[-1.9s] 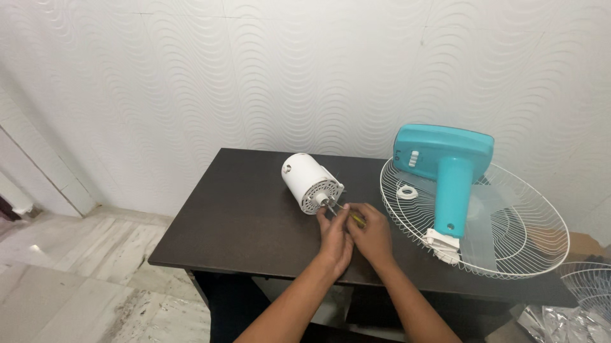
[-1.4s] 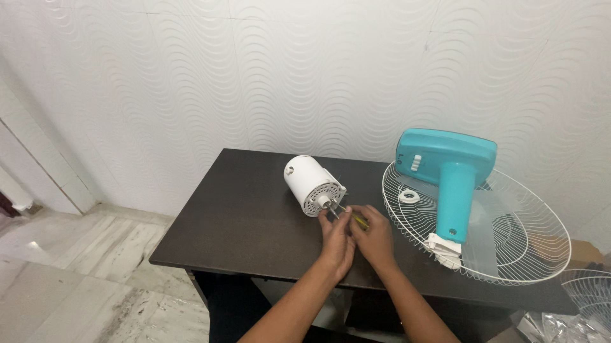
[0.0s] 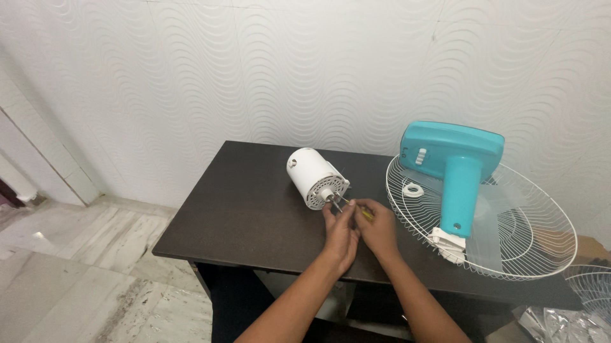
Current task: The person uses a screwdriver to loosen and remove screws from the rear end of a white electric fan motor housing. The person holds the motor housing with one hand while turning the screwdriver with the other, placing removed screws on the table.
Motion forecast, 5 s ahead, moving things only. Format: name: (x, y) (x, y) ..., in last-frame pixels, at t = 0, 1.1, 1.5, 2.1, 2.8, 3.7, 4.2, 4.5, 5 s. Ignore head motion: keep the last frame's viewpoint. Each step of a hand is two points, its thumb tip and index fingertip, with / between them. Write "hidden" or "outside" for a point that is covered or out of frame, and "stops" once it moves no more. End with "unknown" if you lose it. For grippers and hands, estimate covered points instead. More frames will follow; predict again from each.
yellow-handled screwdriver: (362, 211) (349, 198) (349, 198) (351, 199) (360, 195) (360, 194) (361, 195) (364, 194) (357, 199)
left hand: (351, 204)/(334, 197) (343, 207)/(337, 196) (343, 205)/(333, 198) (345, 203)/(336, 197) (353, 203)/(353, 199) (345, 206)/(337, 199) (336, 206)/(330, 204) (328, 188)/(321, 161) (327, 206)/(329, 162)
right hand: (355, 207)/(355, 200) (346, 204)/(343, 192) (346, 204)/(343, 191) (345, 203)/(342, 193) (350, 199)/(350, 198) (361, 200)/(362, 198) (358, 199)/(363, 192) (354, 197)/(363, 190) (356, 201)/(358, 193)

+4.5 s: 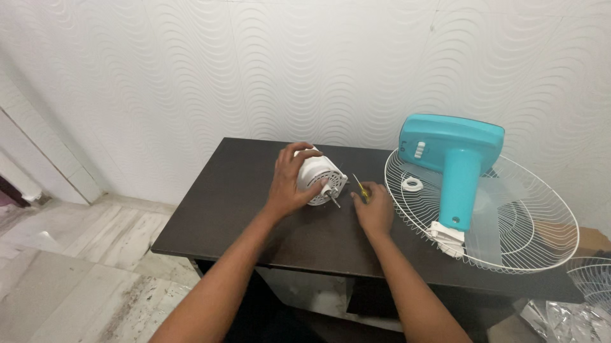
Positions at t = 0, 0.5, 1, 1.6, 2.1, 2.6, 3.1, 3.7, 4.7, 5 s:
yellow-handled screwdriver: (363, 190) (356, 194) (348, 203) (348, 200) (347, 200) (347, 204) (343, 200) (340, 201) (333, 199) (332, 199)
left hand: (325, 184)/(318, 156) (325, 201)/(326, 157) (325, 182)/(312, 155) (319, 181)/(304, 150) (320, 188)/(303, 148) (319, 184)/(304, 150) (313, 177)/(298, 148) (315, 179)/(301, 148) (315, 175)/(299, 147) (320, 180)/(303, 148)
right hand: (352, 193)/(362, 185) (355, 196)/(357, 189) (342, 203)/(343, 198) (343, 204)/(344, 196) (341, 201)/(342, 197) (341, 203)/(343, 202) (340, 201)/(339, 198) (340, 202)/(340, 200) (331, 205)/(339, 198) (340, 206)/(336, 196)

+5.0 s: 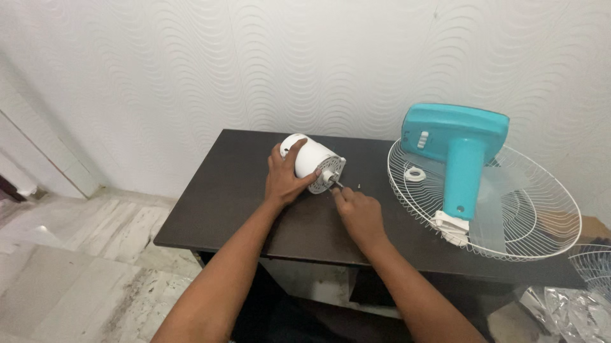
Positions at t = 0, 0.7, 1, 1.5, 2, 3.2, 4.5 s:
right hand: (341, 198)/(337, 188) (339, 202)/(336, 190) (329, 202)/(340, 195) (337, 199)/(336, 187) (337, 193)/(347, 202) (337, 197)/(338, 188) (334, 202)/(332, 190)

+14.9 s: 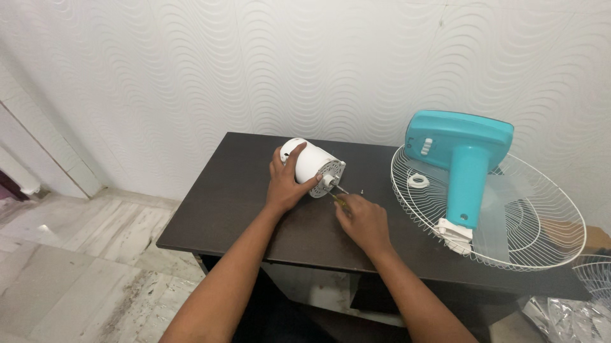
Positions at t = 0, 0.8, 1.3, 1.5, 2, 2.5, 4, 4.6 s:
right hand: (337, 205)/(339, 199) (335, 205)/(338, 204) (334, 206)/(336, 201) (335, 206)/(337, 202) (335, 206)/(337, 200) (335, 205)/(337, 199) (336, 204)/(347, 209) (336, 207)/(338, 200)

